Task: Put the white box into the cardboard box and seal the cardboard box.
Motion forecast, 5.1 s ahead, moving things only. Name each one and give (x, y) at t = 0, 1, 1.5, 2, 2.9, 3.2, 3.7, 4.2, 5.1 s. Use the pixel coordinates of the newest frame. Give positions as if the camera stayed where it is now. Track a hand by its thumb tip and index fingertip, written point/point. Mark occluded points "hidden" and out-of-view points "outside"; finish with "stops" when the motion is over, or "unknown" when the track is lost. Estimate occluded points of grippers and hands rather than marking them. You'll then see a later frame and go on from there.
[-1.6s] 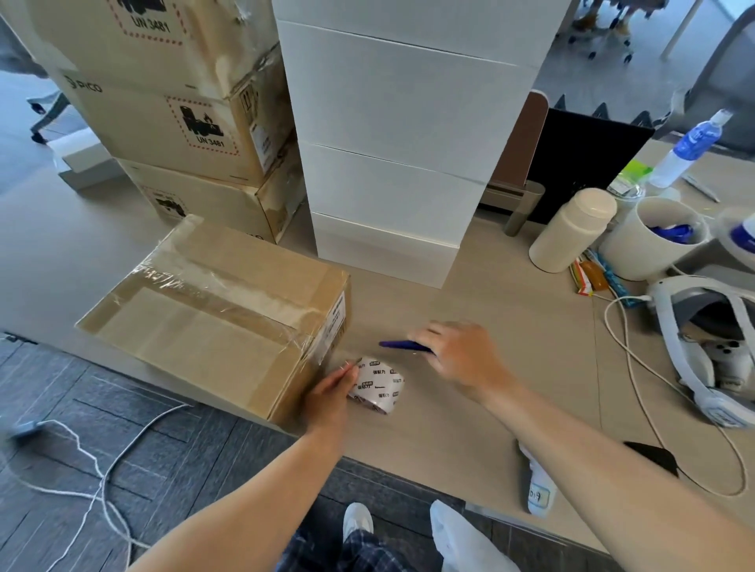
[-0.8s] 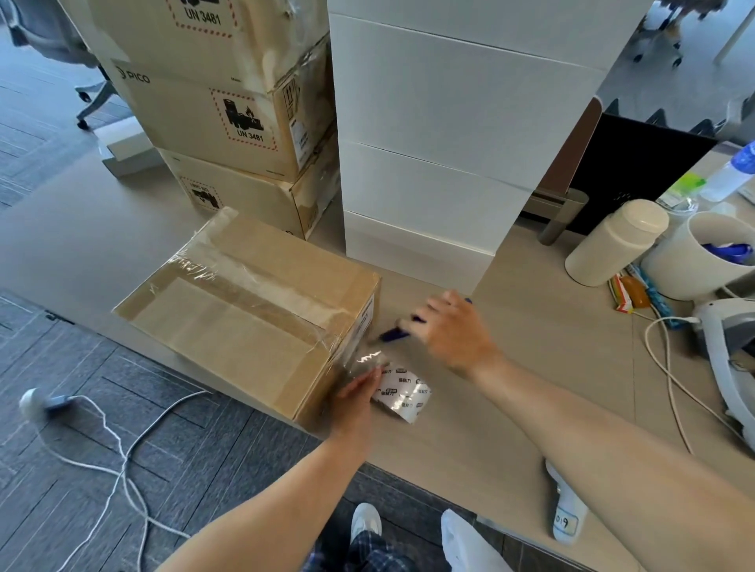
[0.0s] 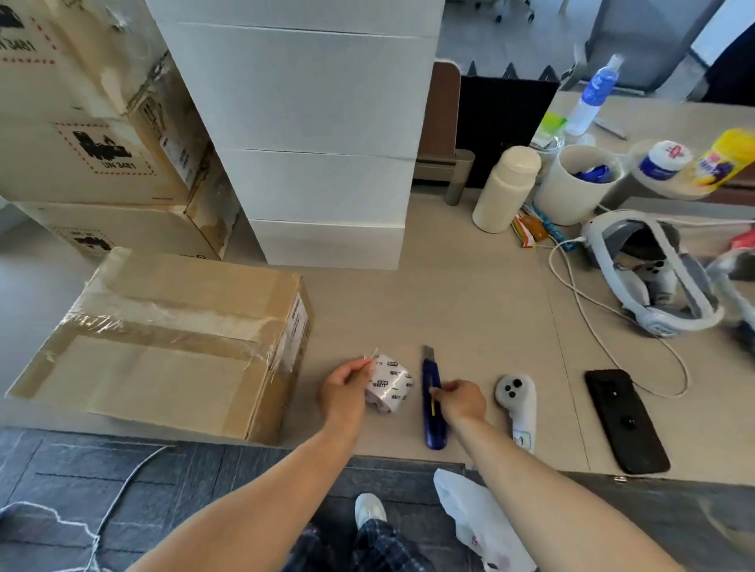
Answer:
taped brown cardboard box: (165, 344) (165, 344) (165, 344) (165, 344) (165, 344) (165, 344) (196, 340) (204, 337) (215, 341)
roll of clear packing tape: (387, 383) (468, 320) (488, 301) stops
left hand: (372, 368)/(371, 359) (441, 287)/(434, 270) (437, 305)/(440, 299) (457, 333)/(464, 313) (435, 354)/(437, 336) (354, 303)/(374, 290) (258, 378)/(275, 297) (260, 387)/(275, 298) (270, 383)/(278, 294)
right hand: (430, 387)/(435, 390) (470, 311)/(478, 310) (477, 306)/(488, 282) (475, 303)/(479, 281) (479, 286)/(478, 288) (437, 284)/(429, 263) (320, 322)/(314, 326) (309, 346)/(303, 350) (298, 330)/(292, 314)

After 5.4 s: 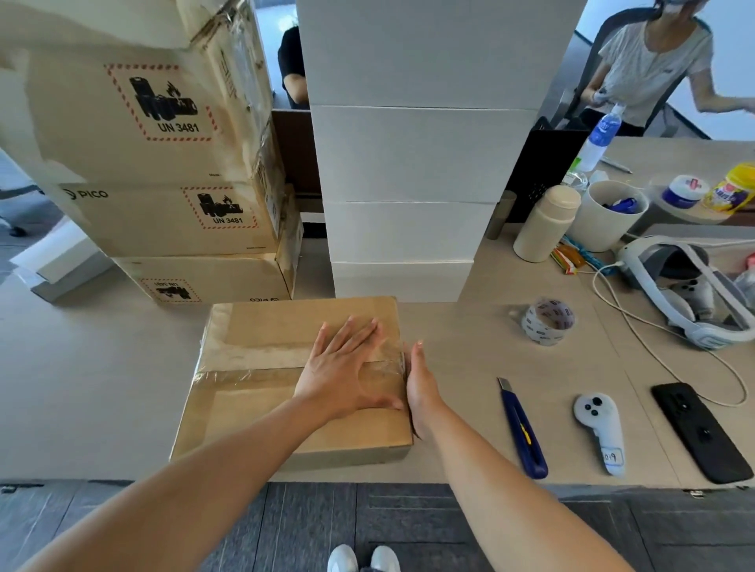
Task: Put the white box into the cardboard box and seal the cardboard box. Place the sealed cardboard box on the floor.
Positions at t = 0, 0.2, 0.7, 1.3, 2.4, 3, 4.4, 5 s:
taped brown cardboard box: (297, 377) (299, 376) (321, 371) (323, 373) (322, 374) (269, 403) outside outside
left hand: (403, 404)/(380, 318) (397, 396)/(356, 311) (273, 388)/(276, 346) (241, 383)/(254, 350) (219, 343)/(201, 332) (150, 417)/(132, 417) outside outside
right hand: (417, 339)/(380, 348) (413, 329)/(391, 348) (283, 386)/(286, 345) (356, 373)/(347, 347) (379, 339)/(398, 331) (303, 365)/(332, 338) outside outside

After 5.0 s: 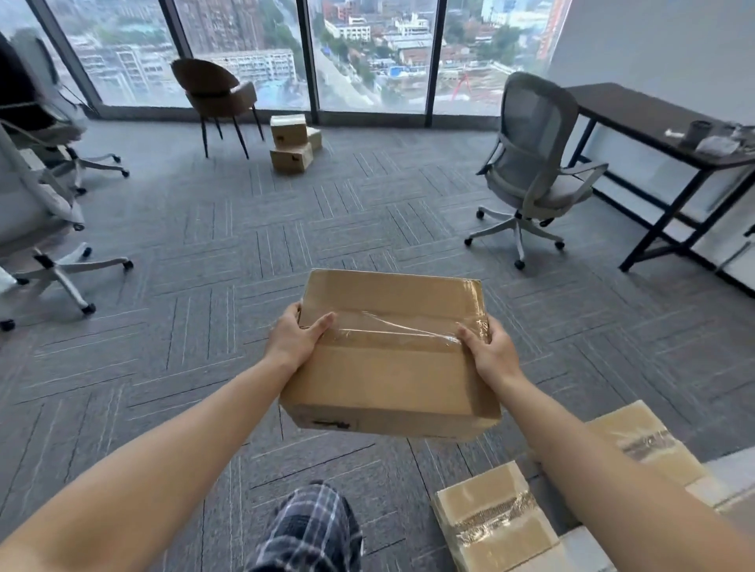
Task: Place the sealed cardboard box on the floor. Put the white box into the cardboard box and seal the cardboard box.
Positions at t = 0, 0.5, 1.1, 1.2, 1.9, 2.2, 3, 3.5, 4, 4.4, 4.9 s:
taped brown cardboard box: (392, 350) (465, 278) (567, 313) (578, 323) (584, 428) (545, 470) (509, 511) (511, 505) (545, 448) (545, 448) hidden
left hand: (336, 311)/(311, 305) (433, 229)/(421, 223) (564, 259)/(560, 251) (582, 269)/(581, 259) (631, 403)/(647, 400) (593, 456)/(618, 459) (547, 505)/(561, 511) (545, 494)/(552, 490) (586, 479)/(609, 497) (690, 546)/(701, 543) unknown
right hand: (456, 325)/(466, 318) (524, 272)/(539, 277) (621, 341)/(653, 371) (630, 356)/(662, 391) (577, 480)/(579, 520) (526, 507)/(521, 541) (485, 534)/(473, 563) (484, 531)/(472, 559) (519, 481)/(515, 496) (597, 567)/outside unknown

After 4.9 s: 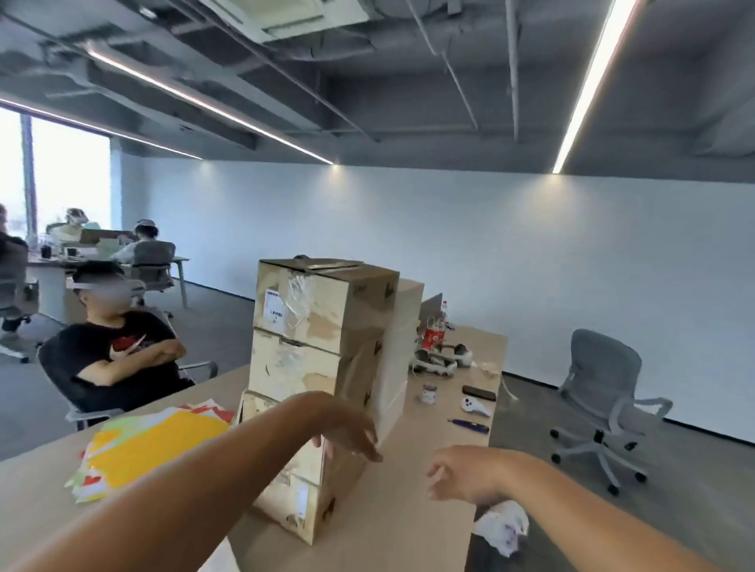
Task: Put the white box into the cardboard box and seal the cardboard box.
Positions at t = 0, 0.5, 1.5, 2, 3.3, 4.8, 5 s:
brown PICO cardboard box with torn tape: (324, 303) (324, 303) (338, 304) (399, 308) (405, 487) (416, 499) (414, 497)
left hand: (381, 454)/(373, 442) (376, 266)/(367, 260) (329, 268)/(303, 271) (414, 315)/(401, 293) (405, 474)/(367, 474) (407, 475)/(384, 452) (397, 468)/(385, 456)
right hand: (420, 485)/(422, 470) (402, 286)/(396, 285) (360, 265)/(353, 262) (429, 300)/(427, 281) (429, 432)/(422, 422) (436, 465)/(427, 420) (439, 456)/(429, 413)

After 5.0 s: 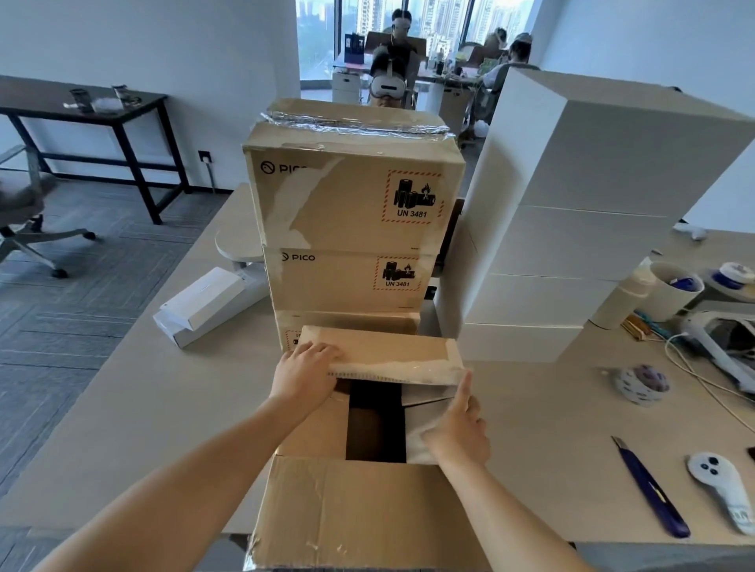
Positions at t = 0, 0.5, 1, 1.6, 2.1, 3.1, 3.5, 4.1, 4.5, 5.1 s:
brown PICO cardboard box with torn tape: (372, 427) (386, 459) (389, 456) (391, 449) (381, 461) (383, 455) (397, 462) (397, 455) stops
left hand: (332, 368)/(341, 347) (331, 318)/(332, 306) (376, 441)/(349, 366) (371, 415)/(364, 370) (290, 382)/(304, 350) (303, 417)/(301, 364) (348, 399)/(350, 357) (336, 410)/(345, 362) (328, 408)/(334, 353) (316, 381)/(338, 350)
right hand: (429, 428)/(473, 371) (480, 459)/(484, 398) (422, 482)/(401, 442) (403, 441)/(409, 431) (448, 392)/(453, 376) (412, 441)/(423, 434) (484, 425)/(469, 429) (527, 453)/(499, 421) (468, 429)/(484, 398) (488, 438)/(497, 398)

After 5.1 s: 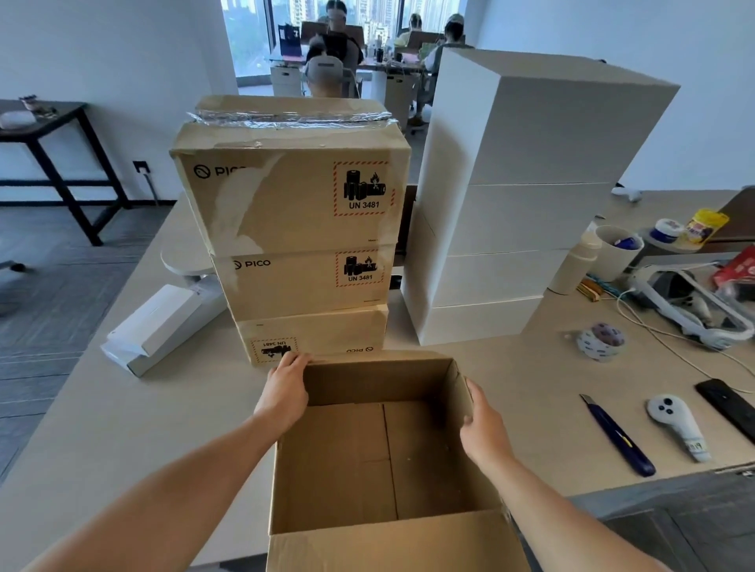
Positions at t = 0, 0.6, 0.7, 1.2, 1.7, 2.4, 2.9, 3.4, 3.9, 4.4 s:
brown PICO cardboard box with torn tape: (377, 446) (405, 394) (412, 390) hidden hidden hidden (428, 490) stops
white box: (545, 118) (545, 118) (545, 118) (545, 118) (559, 117) (583, 95) (578, 180) (467, 350) (397, 376) (387, 398)
left hand: (289, 389)/(308, 353) (316, 352)/(315, 337) (334, 343)/(327, 339) (504, 47)/(486, 49) (511, 52)/(463, 34) (538, 41)/(478, 28) (506, 138)/(432, 85) (413, 321)/(351, 279) (352, 351)/(298, 318) (324, 383)/(301, 360)
right hand: (467, 417)/(471, 377) (454, 372)/(451, 341) (456, 360)/(451, 350) (527, 50)/(526, 65) (593, 64)/(603, 55) (637, 48)/(651, 39) (648, 151)/(688, 103) (530, 324)/(560, 277) (454, 342)/(475, 302) (444, 377)/(452, 361)

